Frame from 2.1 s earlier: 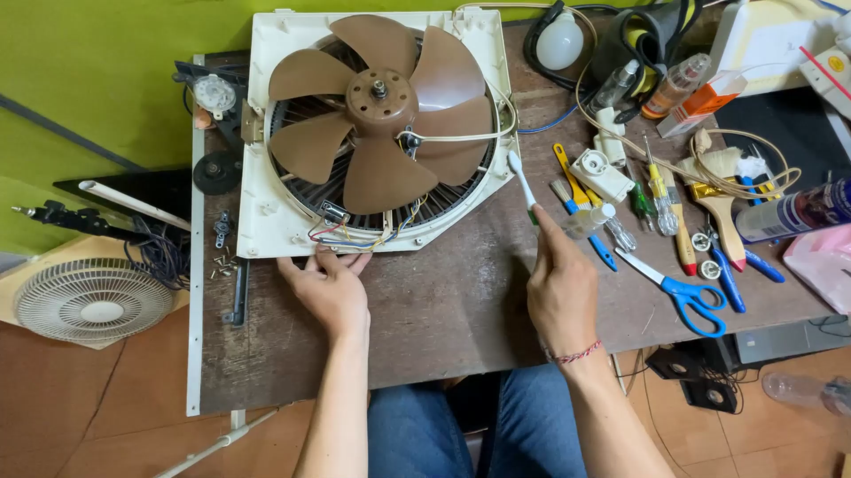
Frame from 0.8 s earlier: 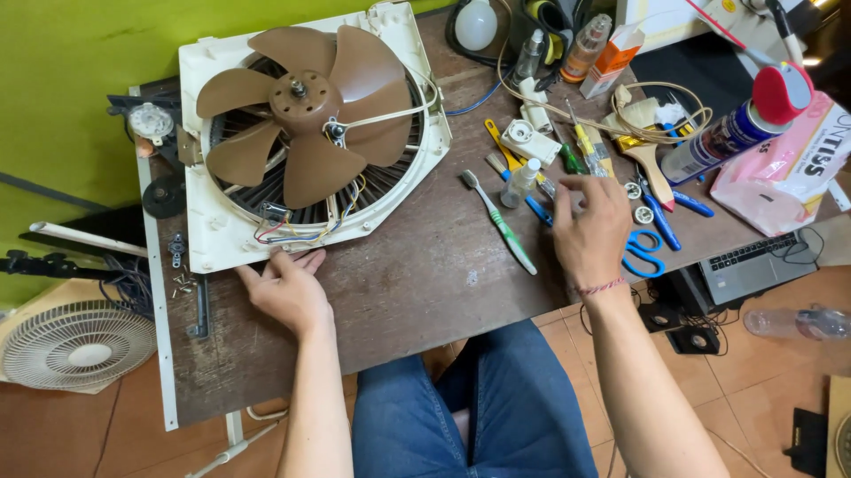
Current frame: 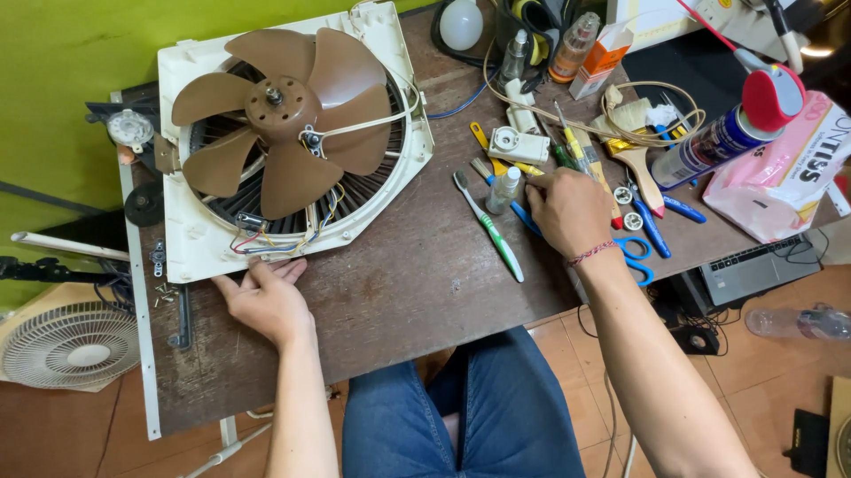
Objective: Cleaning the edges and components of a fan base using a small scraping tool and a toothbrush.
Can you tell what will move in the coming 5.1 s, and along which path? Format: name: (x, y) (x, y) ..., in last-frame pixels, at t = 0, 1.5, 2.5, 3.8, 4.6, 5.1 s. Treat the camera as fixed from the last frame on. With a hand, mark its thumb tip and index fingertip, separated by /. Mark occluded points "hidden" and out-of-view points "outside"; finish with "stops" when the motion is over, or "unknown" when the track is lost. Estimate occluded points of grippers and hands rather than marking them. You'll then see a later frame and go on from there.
small yellow scraper: (487, 147) (494, 154) (416, 127) (416, 129) (416, 142) (415, 128)
left hand: (255, 261)/(216, 273) (253, 261)/(214, 271) (246, 261)/(212, 264) (369, 220)/(375, 198) (370, 224)/(381, 208) (369, 223)/(381, 206)
right hand: (535, 192)/(531, 187) (514, 171)/(518, 165) (418, 129)/(419, 124) (420, 133)/(417, 132) (424, 147)/(428, 147) (423, 127)/(435, 137)

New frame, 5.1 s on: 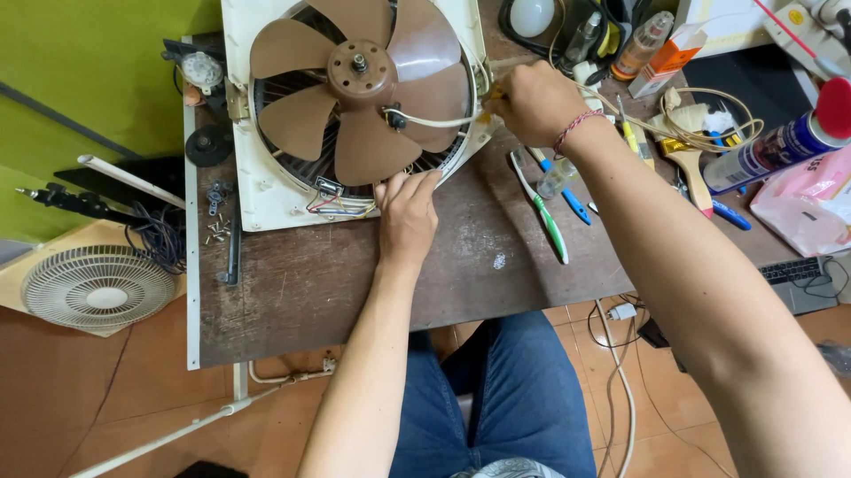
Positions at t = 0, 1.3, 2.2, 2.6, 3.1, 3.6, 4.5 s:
small yellow scraper: (492, 96) (531, 128) (587, 179) stops
small blue-handled brush: (569, 198) hidden (562, 184) (556, 154) (648, 102) (515, 133) (508, 103)
right hand: (492, 100)/(501, 112) (533, 128)/(525, 115) (571, 200)/(575, 194) (577, 180)/(588, 176) (660, 82)/(673, 90) (502, 136)/(498, 123) (504, 94)/(539, 112)

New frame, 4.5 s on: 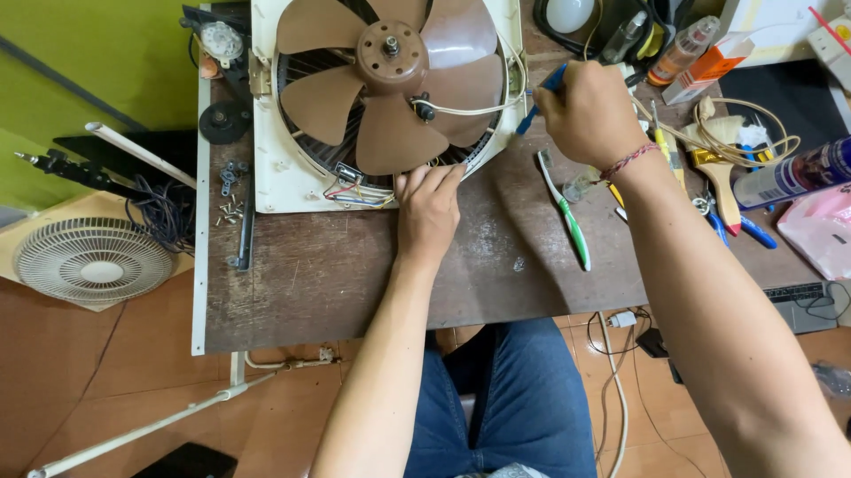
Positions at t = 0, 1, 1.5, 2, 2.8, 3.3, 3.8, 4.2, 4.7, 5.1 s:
small blue-handled brush: (540, 101) (533, 113) (531, 122) (538, 124) (533, 157) (520, 184) (528, 177) (535, 125) (540, 117) (547, 82)
right hand: (541, 91)/(577, 113) (534, 105)/(558, 131) (531, 115)/(527, 118) (546, 110)/(536, 121) (554, 153)/(540, 149) (536, 182)/(522, 177) (541, 176)/(527, 169) (538, 123)/(531, 117) (537, 118)/(531, 108) (551, 73)/(542, 70)

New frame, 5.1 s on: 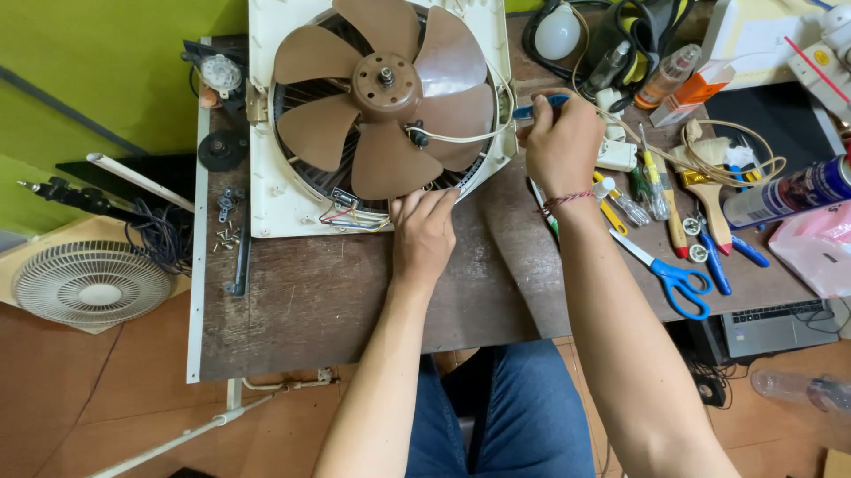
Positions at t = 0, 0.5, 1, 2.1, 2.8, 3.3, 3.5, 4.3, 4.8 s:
small blue-handled brush: (536, 109) (533, 114) (526, 141) (541, 129) (511, 163) (518, 154) (492, 200) (543, 121) (535, 136)
right hand: (539, 101)/(530, 98) (535, 110)/(525, 107) (533, 131)/(523, 133) (546, 122)/(538, 126) (519, 147)/(513, 165) (526, 148)/(517, 149) (499, 183)/(489, 191) (558, 108)/(543, 110) (546, 124)/(533, 127)

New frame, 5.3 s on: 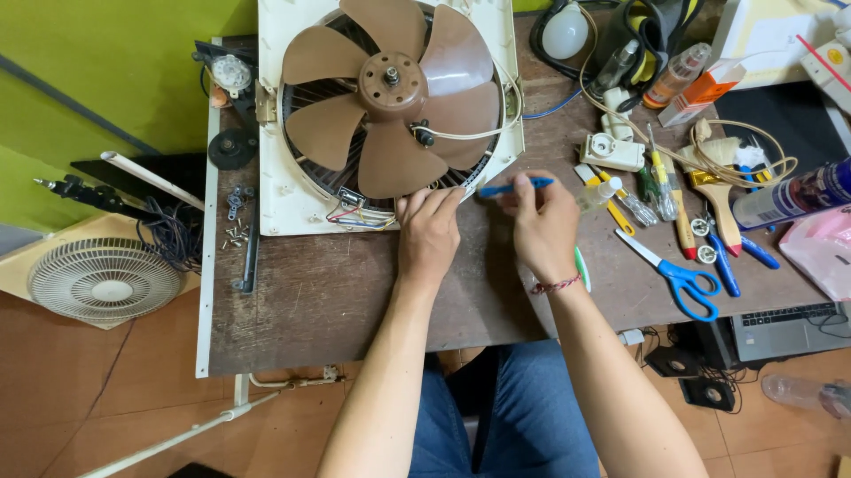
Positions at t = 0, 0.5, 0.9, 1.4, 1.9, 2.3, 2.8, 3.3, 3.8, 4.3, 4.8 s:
white fan base with brown blades: (388, 114) (388, 115) (390, 107) (390, 110) (395, 114) (400, 118) stops
small blue-handled brush: (508, 189) (497, 204) (509, 216) (510, 221) (529, 219) (498, 227) (484, 222) (497, 219) (541, 197) (533, 202) (541, 208)
left hand: (451, 200)/(464, 190) (448, 198)/(463, 189) (433, 197)/(458, 182) (398, 212)/(404, 203) (410, 207)/(412, 199) (420, 209)/(424, 201) stops
right hand: (523, 178)/(511, 179) (510, 195)/(497, 193) (528, 213)/(514, 209) (525, 224)/(516, 213) (548, 222)/(534, 216) (517, 220)/(499, 220) (500, 211)/(484, 214) (515, 214)/(497, 215) (561, 197)/(543, 190) (556, 201)/(541, 198) (560, 208)/(544, 201)

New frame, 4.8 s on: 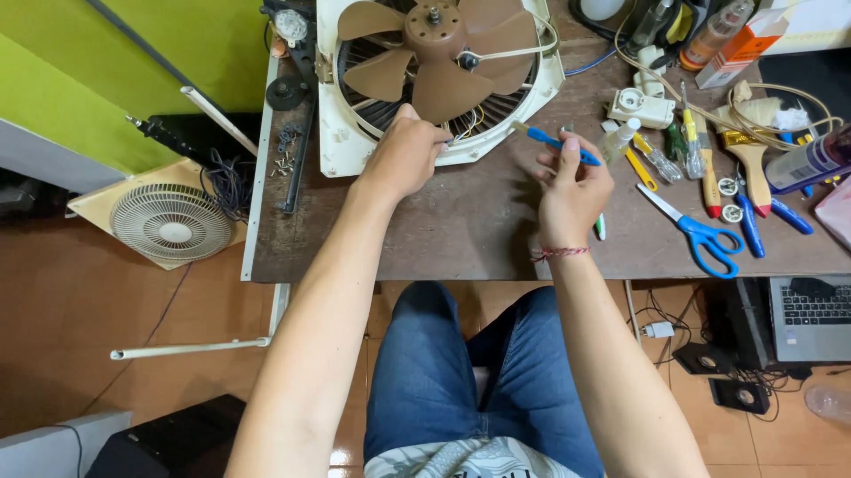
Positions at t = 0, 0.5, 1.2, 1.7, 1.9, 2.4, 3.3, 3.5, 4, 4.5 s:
small blue-handled brush: (556, 143) (536, 161) (475, 185) (461, 189) (471, 180) (482, 189) (543, 150) (514, 165) (546, 154) (509, 170)
right hand: (573, 142)/(560, 137) (554, 160)/(540, 155) (482, 182)/(473, 179) (475, 186)/(463, 184) (480, 179)/(469, 175) (491, 190)/(480, 183) (562, 147)/(546, 146) (534, 155)/(518, 157) (566, 155)/(553, 148) (525, 169)/(511, 164)

